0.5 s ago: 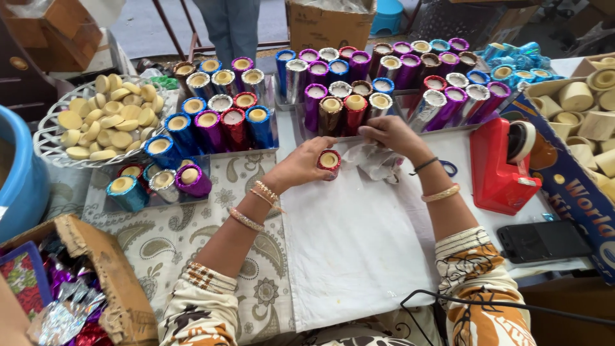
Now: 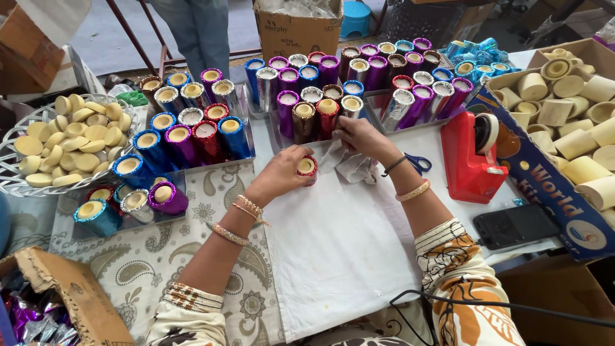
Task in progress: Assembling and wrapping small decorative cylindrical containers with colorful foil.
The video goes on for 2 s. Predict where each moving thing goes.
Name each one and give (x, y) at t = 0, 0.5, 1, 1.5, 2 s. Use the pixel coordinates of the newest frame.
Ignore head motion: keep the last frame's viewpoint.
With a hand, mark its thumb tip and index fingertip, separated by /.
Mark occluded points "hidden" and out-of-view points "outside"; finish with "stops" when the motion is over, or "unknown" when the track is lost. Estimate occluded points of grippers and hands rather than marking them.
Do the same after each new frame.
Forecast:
strip of clear tape: (332, 151) (324, 147) (313, 147) (325, 149) (325, 150)
right hand: (334, 133)/(342, 136) (325, 130)/(336, 133) (321, 138)/(316, 138) (338, 145)/(330, 139) (340, 144)/(331, 137)

